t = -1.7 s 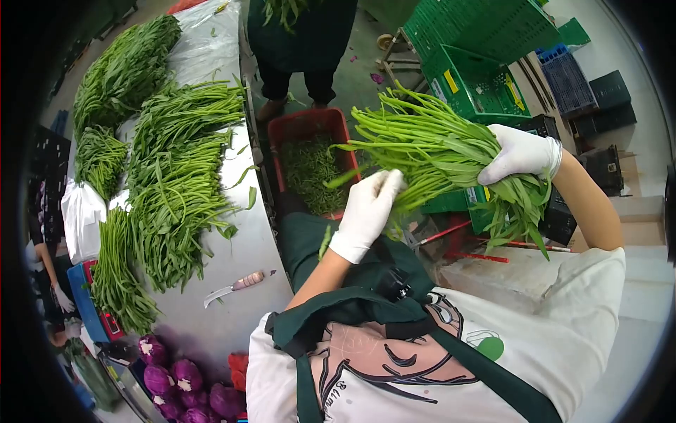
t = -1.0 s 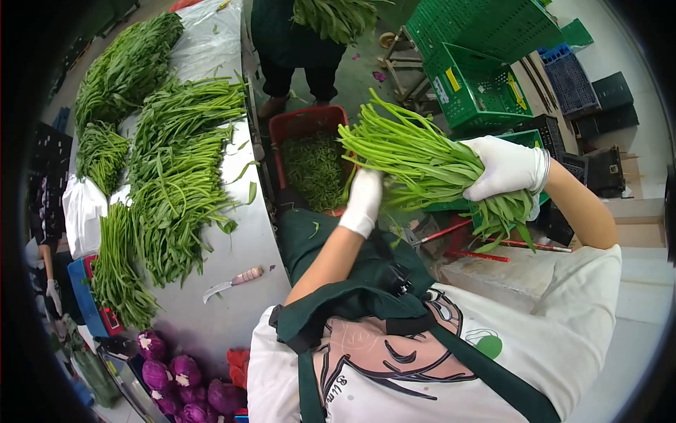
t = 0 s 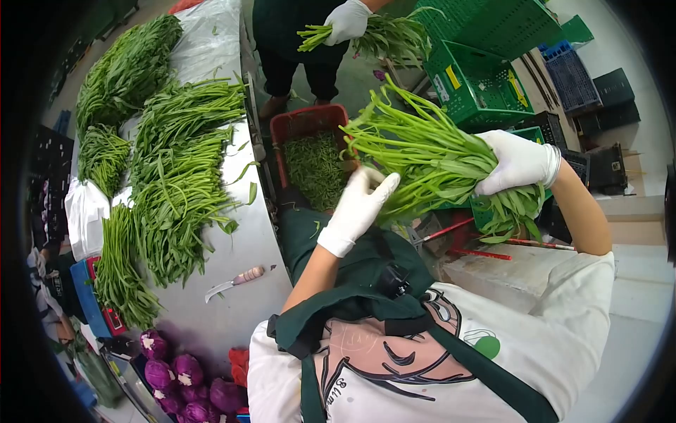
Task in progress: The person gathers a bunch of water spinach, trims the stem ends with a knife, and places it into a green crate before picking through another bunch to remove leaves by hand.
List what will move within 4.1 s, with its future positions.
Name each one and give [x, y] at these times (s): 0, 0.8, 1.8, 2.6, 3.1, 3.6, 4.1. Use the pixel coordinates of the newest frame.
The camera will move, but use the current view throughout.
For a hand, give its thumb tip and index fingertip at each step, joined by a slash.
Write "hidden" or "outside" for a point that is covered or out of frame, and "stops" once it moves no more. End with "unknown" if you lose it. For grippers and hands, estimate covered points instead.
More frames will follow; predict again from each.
bunch of water spinach: [444, 162] [450, 175] [444, 165] [438, 161] [413, 142] [453, 122] [452, 144]
left hand: [393, 180]/[383, 176] [345, 170]/[340, 170] [411, 173]/[406, 153] [356, 163]/[347, 147] [327, 141]/[353, 129] [306, 160]/[317, 153] [371, 185]/[356, 155]
right hand: [481, 192]/[455, 165] [502, 207]/[476, 173] [480, 197]/[455, 164] [482, 188]/[447, 154] [477, 171]/[444, 140] [499, 151]/[474, 124] [500, 172]/[470, 143]

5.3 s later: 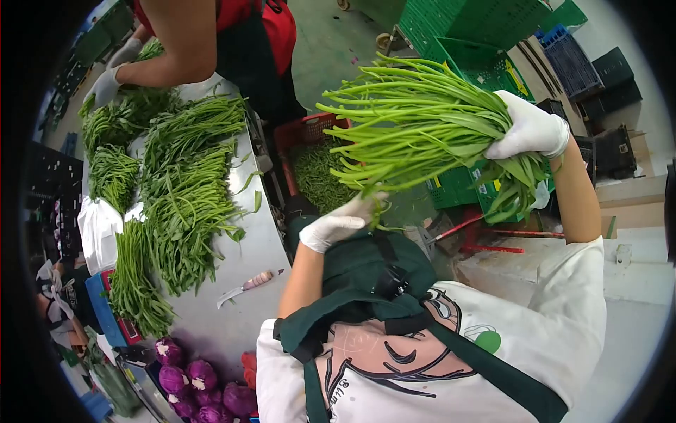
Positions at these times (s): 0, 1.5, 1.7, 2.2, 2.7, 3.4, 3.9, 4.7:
bunch of water spinach: [438, 125] [445, 128] [437, 138] [434, 136] [400, 149] [402, 150] [409, 162] [408, 171]
left hand: [358, 225]/[384, 189] [300, 180]/[311, 177] [395, 189]/[373, 173] [326, 172]/[308, 157] [339, 153]/[330, 170] [337, 148]/[341, 139] [321, 158]/[333, 144] [349, 192]/[344, 186]
right hand: [489, 159]/[459, 123] [483, 162]/[458, 125] [474, 170]/[447, 139] [478, 171]/[447, 137] [441, 176]/[413, 152] [460, 184]/[439, 147] [466, 189]/[444, 153] [470, 194]/[451, 162]

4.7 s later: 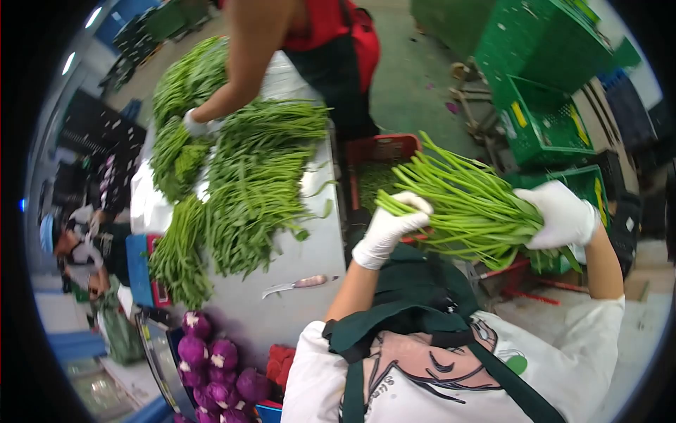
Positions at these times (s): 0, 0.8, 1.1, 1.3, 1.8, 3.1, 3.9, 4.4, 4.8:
bunch of water spinach: [481, 211] [470, 216] [479, 215] [479, 218] [482, 219] stops
left hand: [426, 220]/[422, 214] [384, 218]/[391, 216] [413, 232]/[415, 215] [428, 224]/[425, 215] [364, 207]/[359, 194] [424, 192]/[415, 177] [430, 196]/[426, 191] [436, 206]/[434, 213] [422, 191]/[417, 193]
right hand: [528, 241]/[518, 210] [520, 243]/[504, 213] [522, 242]/[506, 211] [521, 246]/[509, 214] [524, 247]/[521, 216] [520, 255]/[521, 223] [517, 254]/[519, 222] [516, 252]/[517, 226] [514, 247]/[518, 224]

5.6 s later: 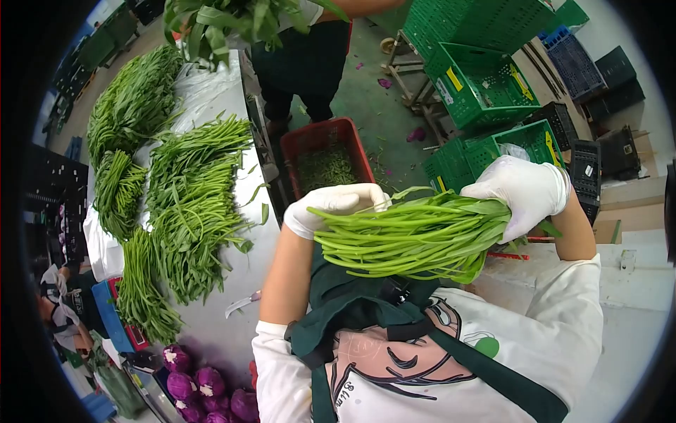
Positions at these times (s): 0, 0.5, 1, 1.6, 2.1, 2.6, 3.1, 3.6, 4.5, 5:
bunch of water spinach: [431, 233] [430, 204] [428, 214] [407, 193] [432, 146] [432, 137] [456, 128] [455, 147] [470, 148] [468, 181]
left hand: [356, 196]/[383, 213] [330, 169]/[341, 170] [385, 176]/[385, 181] [352, 175]/[366, 153] [265, 185]/[262, 209] [400, 204]/[389, 192] [311, 193]/[312, 192] [402, 171]/[404, 152] [320, 187]/[299, 158] [366, 165]/[413, 174]
right hand: [496, 238]/[476, 212] [499, 225]/[472, 193] [473, 228]/[466, 197] [485, 200]/[438, 168] [490, 165]/[456, 138] [469, 157]/[432, 133] [478, 134]/[464, 130] [468, 164]/[456, 163] [495, 167]/[468, 146] [501, 197]/[467, 186]

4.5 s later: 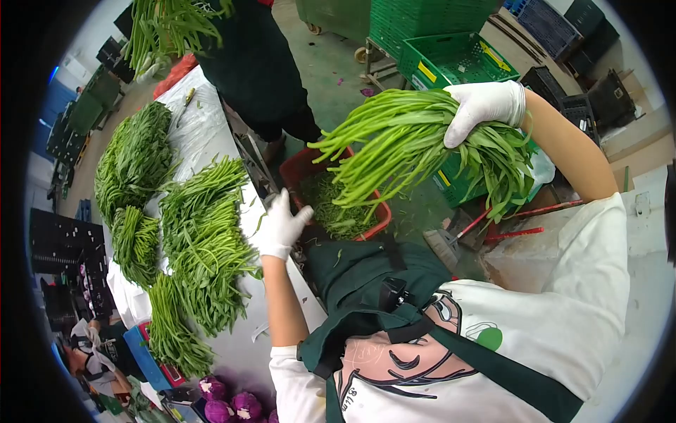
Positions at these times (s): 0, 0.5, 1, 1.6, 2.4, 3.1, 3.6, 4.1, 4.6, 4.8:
bunch of water spinach: [425, 134] [422, 166] [388, 141] [412, 171] [327, 157] [356, 142] [349, 151] [350, 159] [350, 159] [357, 151]
left hand: [310, 205]/[287, 183] [331, 176]/[384, 174] [307, 215]/[310, 206] [303, 142]/[365, 140] [333, 167]/[344, 146] [390, 206]/[375, 183] [340, 181]/[328, 167] [356, 194]/[350, 186] [357, 197]/[355, 196] [351, 211]/[349, 209]
right hand: [451, 146]/[425, 134] [456, 172]/[425, 172] [429, 132]/[390, 132] [446, 178]/[408, 181] [368, 95]/[378, 76] [382, 194]/[378, 174] [384, 202]/[375, 190] [378, 212]/[366, 199] [375, 214]/[365, 196] [380, 207]/[372, 192]

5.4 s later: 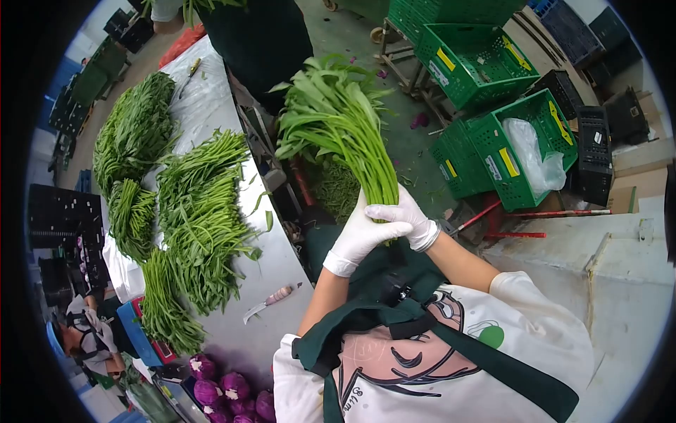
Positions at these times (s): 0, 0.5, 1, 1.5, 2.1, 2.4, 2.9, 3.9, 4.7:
bunch of water spinach: [354, 143] [317, 176] [291, 167] [295, 167] [283, 167] [304, 142] [318, 137] [321, 139] [354, 109]
left hand: [409, 226]/[389, 181] [375, 225]/[369, 210] [355, 229]/[342, 214] [354, 227]/[346, 214] [340, 220]/[328, 204] [348, 225]/[321, 205] [345, 223]/[322, 203] [332, 222]/[330, 215] [313, 230]/[313, 223]
right hand: [369, 208]/[363, 176] [346, 194]/[361, 179] [321, 196]/[321, 189] [325, 198]/[326, 194] [368, 172]/[373, 149] [321, 191]/[320, 186] [328, 194]/[326, 183] [340, 183]/[334, 174] [348, 145]/[336, 137]

